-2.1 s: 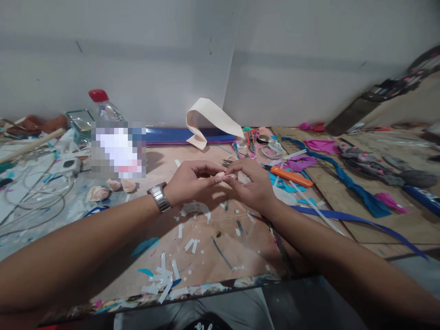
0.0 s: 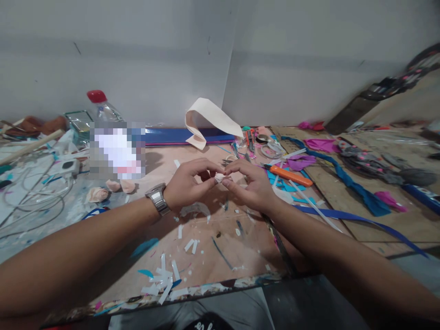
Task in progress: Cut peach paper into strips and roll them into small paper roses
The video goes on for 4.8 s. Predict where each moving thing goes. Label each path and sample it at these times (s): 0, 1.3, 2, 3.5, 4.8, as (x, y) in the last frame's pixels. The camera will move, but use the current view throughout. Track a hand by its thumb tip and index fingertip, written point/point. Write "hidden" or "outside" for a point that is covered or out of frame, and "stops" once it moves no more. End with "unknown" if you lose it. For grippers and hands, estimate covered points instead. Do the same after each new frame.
left hand: (221, 179)/(226, 173) (222, 177)/(222, 167) (223, 182)/(230, 170) (217, 176)/(227, 164) (223, 178)/(229, 159)

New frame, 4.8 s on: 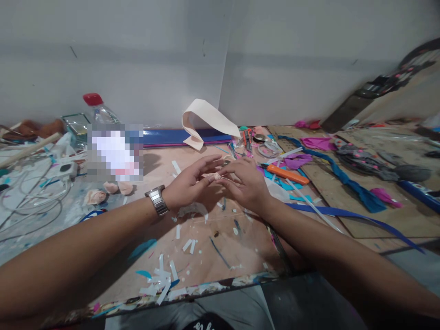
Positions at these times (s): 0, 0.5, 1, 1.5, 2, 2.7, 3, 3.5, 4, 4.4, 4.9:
left hand: (218, 178)/(224, 159) (220, 179)/(220, 172) (217, 173)/(217, 171) (218, 179)/(222, 174) (217, 180)/(229, 175) (216, 175)/(225, 175) (216, 175)/(225, 173) (217, 179)/(219, 172) (218, 180)/(220, 175) (216, 177)/(220, 176) (218, 181)/(222, 171)

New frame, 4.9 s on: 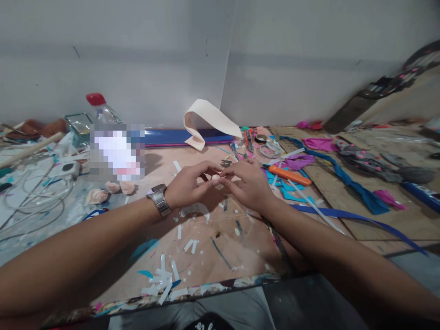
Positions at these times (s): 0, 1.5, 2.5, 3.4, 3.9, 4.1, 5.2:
left hand: (220, 181)/(224, 171) (219, 173)/(219, 161) (217, 171)/(212, 174) (211, 175)/(209, 179) (212, 173)/(209, 176) (212, 175)/(209, 179) (217, 169)/(210, 178)
right hand: (219, 178)/(221, 177) (219, 182)/(214, 174) (223, 177)/(222, 168) (222, 181)/(217, 175) (222, 183)/(218, 176) (222, 184)/(216, 177) (223, 182)/(219, 173)

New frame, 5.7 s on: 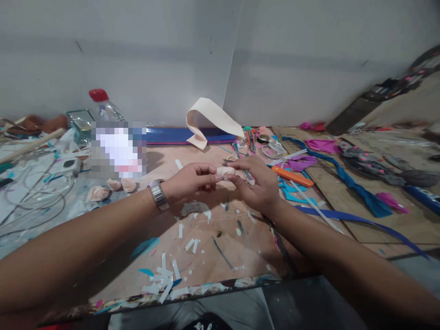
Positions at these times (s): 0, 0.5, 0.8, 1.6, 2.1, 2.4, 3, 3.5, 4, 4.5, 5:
left hand: (227, 177)/(218, 182) (226, 179)/(222, 177) (226, 181)/(224, 177) (225, 178)/(228, 174) (224, 178)/(226, 171) (225, 180)/(231, 172) (225, 180)/(228, 181) (221, 168)/(215, 177) (219, 166)/(215, 169) (227, 181)/(225, 173) (227, 180)/(226, 169)
right hand: (228, 177)/(228, 168) (224, 180)/(217, 173) (223, 182)/(220, 175) (225, 180)/(227, 179) (225, 179)/(226, 177) (226, 178)/(228, 178) (225, 181)/(217, 174) (231, 174)/(230, 165) (229, 173)/(229, 167) (224, 181)/(224, 177) (221, 183)/(221, 176)

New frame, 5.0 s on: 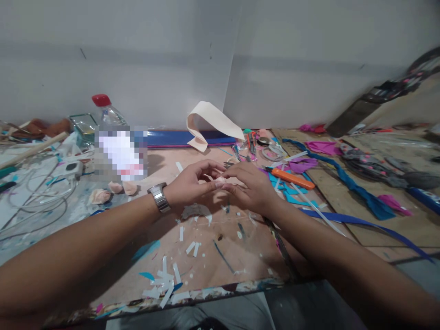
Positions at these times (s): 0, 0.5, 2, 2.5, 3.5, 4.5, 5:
left hand: (227, 183)/(226, 172) (223, 177)/(220, 172) (222, 180)/(224, 176) (223, 180)/(222, 175) (224, 181)/(222, 153) (225, 199)/(226, 157) (227, 192)/(230, 158)
right hand: (222, 186)/(221, 179) (224, 182)/(227, 180) (223, 182)/(227, 180) (224, 181)/(224, 178) (223, 183)/(225, 183) (219, 195)/(211, 188) (221, 191)/(215, 185)

